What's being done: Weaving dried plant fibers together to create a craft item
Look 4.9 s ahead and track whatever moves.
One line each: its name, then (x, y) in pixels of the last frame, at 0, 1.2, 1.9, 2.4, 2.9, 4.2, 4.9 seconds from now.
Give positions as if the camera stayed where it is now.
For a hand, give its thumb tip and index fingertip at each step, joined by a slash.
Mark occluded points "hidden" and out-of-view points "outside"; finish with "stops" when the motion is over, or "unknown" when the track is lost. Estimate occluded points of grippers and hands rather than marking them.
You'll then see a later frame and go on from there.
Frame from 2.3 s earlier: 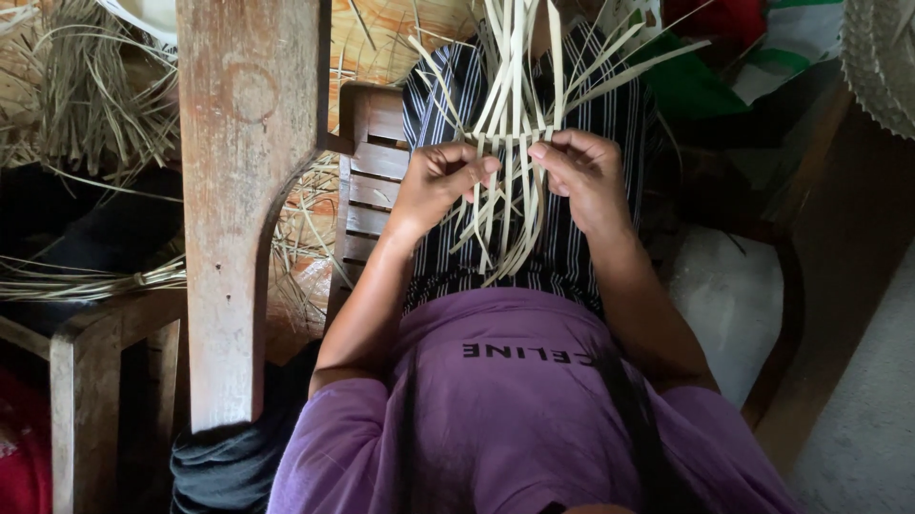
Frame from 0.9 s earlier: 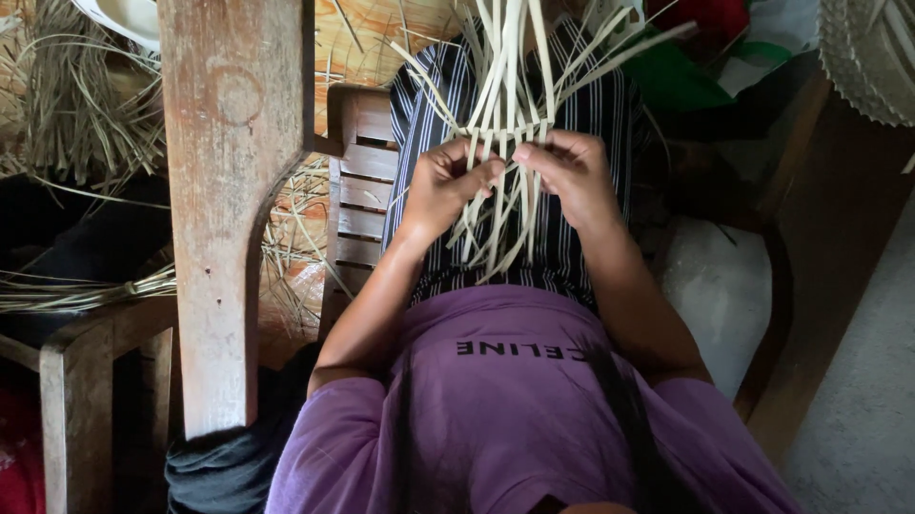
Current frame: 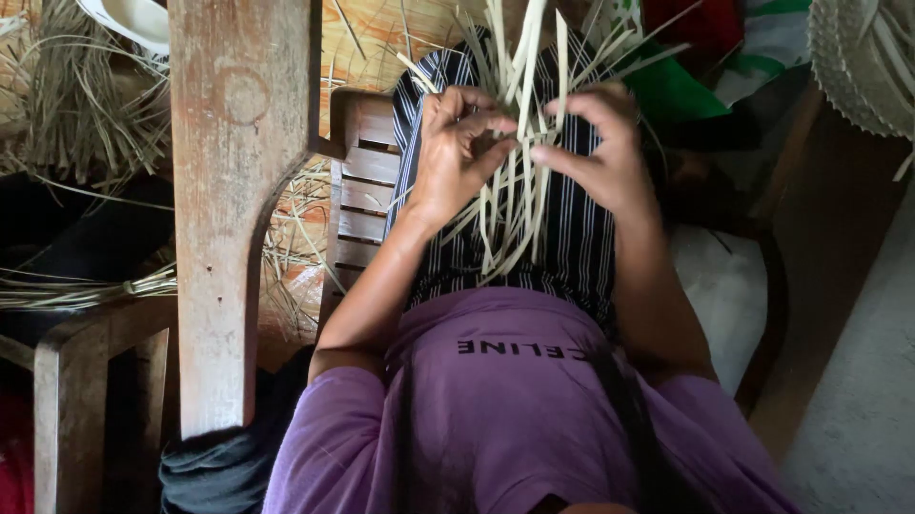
partly woven piece of pale dried fiber strips: (520, 134) (493, 146) (498, 137) (506, 132) (491, 128) (489, 108) (471, 98)
left hand: (518, 150)/(513, 124) (410, 169)/(418, 204) (482, 139)/(483, 134) (502, 143)/(497, 144) (484, 136)/(468, 150) (485, 129)/(471, 145) (467, 112)/(472, 121)
right hand: (533, 149)/(550, 117) (510, 152)/(525, 143) (513, 142)/(516, 130) (514, 143)/(515, 135) (527, 116)/(557, 96) (676, 44)/(619, 24) (477, 127)/(470, 112)

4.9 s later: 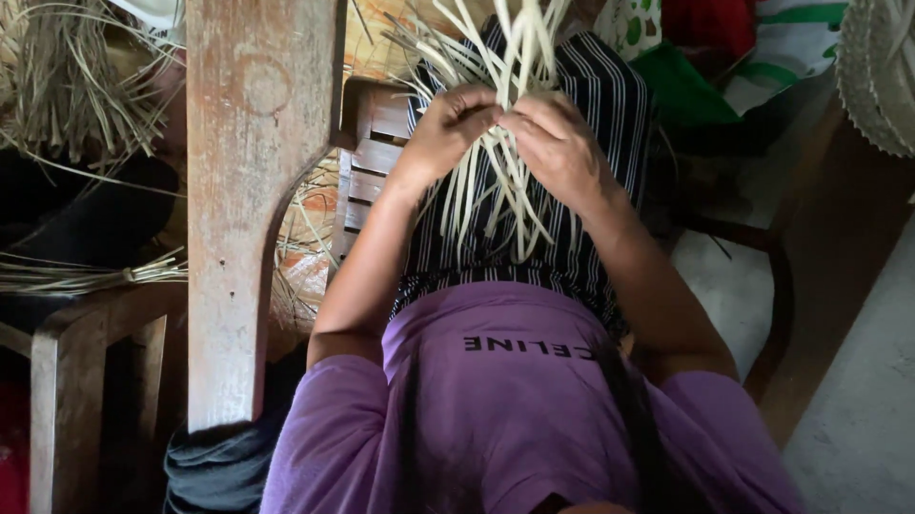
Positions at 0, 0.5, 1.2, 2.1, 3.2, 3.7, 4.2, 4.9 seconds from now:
partly woven piece of pale dried fiber strips: (503, 100) (488, 101) (490, 109) (488, 119) (493, 117) stops
left hand: (499, 114)/(504, 123) (479, 132)/(483, 128) (486, 142)/(487, 123) (467, 150)/(476, 130) (480, 154)/(482, 149) (494, 158)/(487, 150) (486, 141)/(482, 137) (499, 158)/(498, 143)
right hand: (505, 129)/(501, 113) (488, 132)/(501, 121) (484, 122)/(488, 115) (486, 121)/(487, 120) (490, 161)/(478, 155) (488, 139)/(494, 137) (491, 123)/(495, 120) (485, 127)/(493, 119)

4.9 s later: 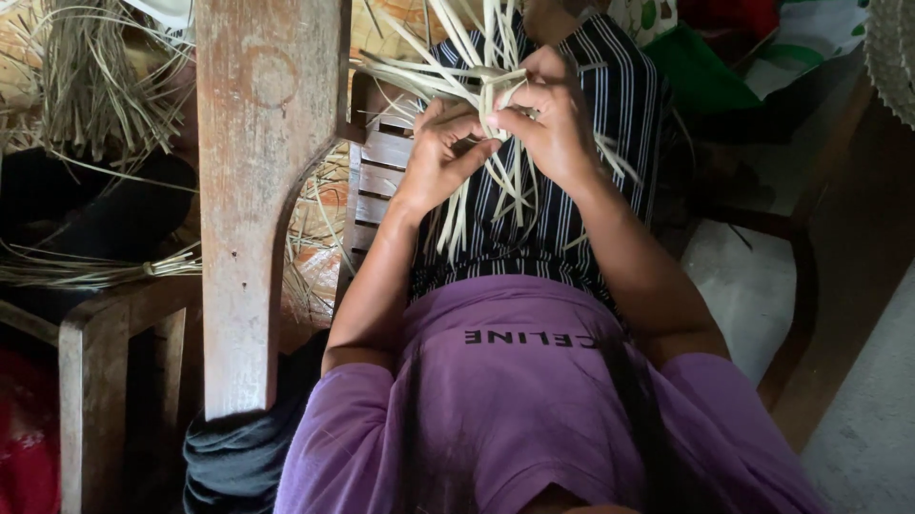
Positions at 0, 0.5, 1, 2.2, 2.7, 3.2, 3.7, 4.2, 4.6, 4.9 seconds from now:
partly woven piece of pale dried fiber strips: (490, 100) (486, 106) (477, 94) (486, 99) (482, 91) (482, 89) (494, 98) (491, 91) (481, 91) (471, 101)
left hand: (502, 148)/(501, 132) (480, 145)/(482, 130) (490, 142)/(488, 123) (478, 122)/(486, 118) (490, 125)/(493, 109) (494, 126)/(496, 103) (494, 118)/(504, 103) (490, 136)/(496, 134) (482, 112)/(488, 114) (432, 80)/(462, 72)
right hand: (487, 116)/(496, 107) (482, 163)/(485, 154) (479, 114)/(485, 106) (482, 155)/(486, 153) (495, 102)/(500, 112) (484, 86)/(490, 101) (512, 146)/(524, 136) (466, 143)/(459, 149) (488, 121)/(485, 104) (460, 149)/(477, 116)

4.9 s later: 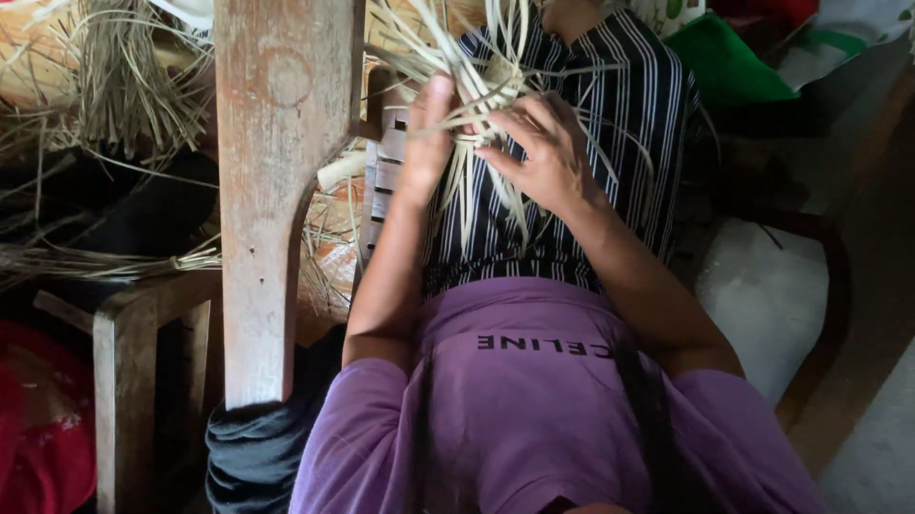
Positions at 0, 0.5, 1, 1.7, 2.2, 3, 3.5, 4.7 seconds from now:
left hand: (446, 80)/(478, 70) (444, 215)/(450, 213) (481, 129)/(476, 131) (493, 143)/(500, 134) (491, 143)/(493, 143) (498, 149)/(499, 142) (494, 138)/(499, 135) (496, 144)/(504, 134)
right hand: (476, 149)/(492, 114) (474, 146)/(488, 119) (516, 131)/(500, 115) (509, 127)/(503, 122) (489, 132)/(487, 132) (496, 125)/(499, 128) (502, 124)/(507, 128) (487, 111)/(505, 119)

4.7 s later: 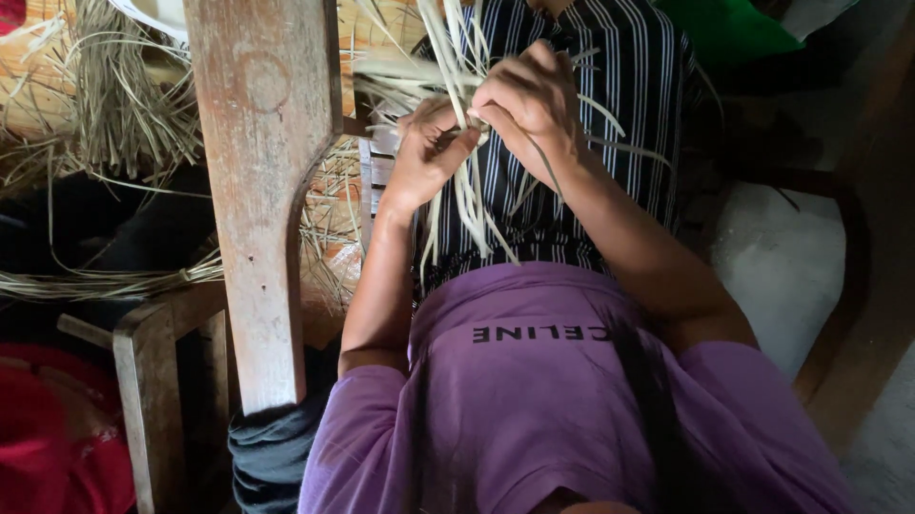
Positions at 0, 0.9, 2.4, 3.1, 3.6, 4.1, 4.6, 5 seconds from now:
partly woven piece of pale dried fiber strips: (465, 97) (465, 103) (472, 115) (477, 106) (480, 105) (475, 100) (471, 102) (469, 95)
left hand: (478, 132)/(485, 121) (490, 147)/(491, 125) (468, 135)/(475, 119) (484, 129)/(488, 127) (489, 136)/(476, 124) (479, 127)/(460, 108) (440, 147)/(418, 170) (470, 121)/(458, 119)
right hand: (466, 100)/(484, 105) (469, 116)/(485, 115) (458, 142)/(460, 143) (500, 133)/(509, 131) (493, 121)/(493, 116) (485, 115)/(496, 112) (478, 115)/(488, 105) (481, 112)/(481, 108)

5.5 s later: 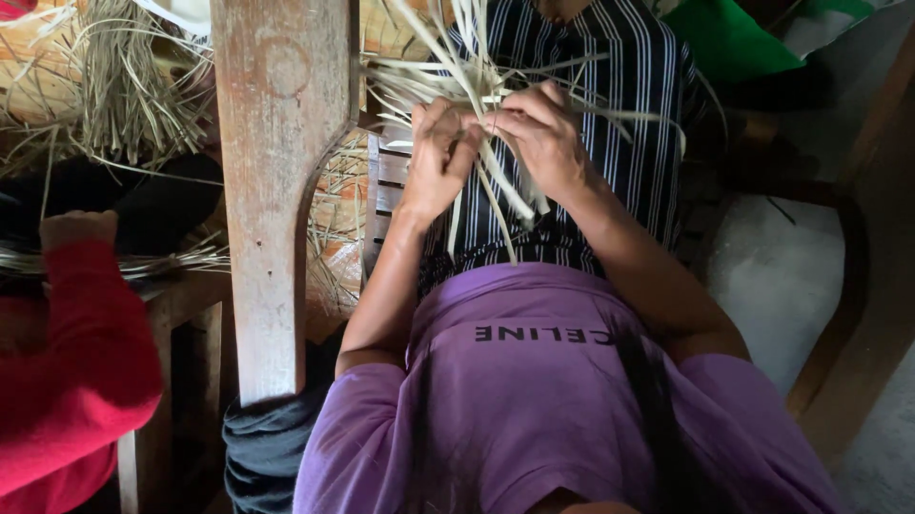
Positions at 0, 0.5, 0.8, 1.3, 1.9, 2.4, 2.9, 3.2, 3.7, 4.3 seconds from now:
partly woven piece of pale dried fiber strips: (482, 94) (482, 97) (483, 97) (485, 97) (483, 100) (486, 104) (481, 106) (491, 110) (498, 105) (480, 116)
left hand: (473, 134)/(484, 133) (473, 132)/(484, 133) (476, 127)/(484, 136) (489, 124)/(491, 127) (474, 119)/(476, 134) (488, 137)/(499, 121) (507, 147)/(507, 147) (496, 133)/(511, 121) (492, 138)/(503, 148) (427, 121)/(411, 143)
right hand: (482, 129)/(491, 114) (484, 137)/(488, 136) (491, 143)/(484, 149) (494, 102)/(489, 97) (488, 135)/(494, 146) (482, 120)/(490, 125) (486, 111)/(494, 117) (507, 134)/(522, 129) (469, 177)/(468, 185) (490, 144)/(502, 155)

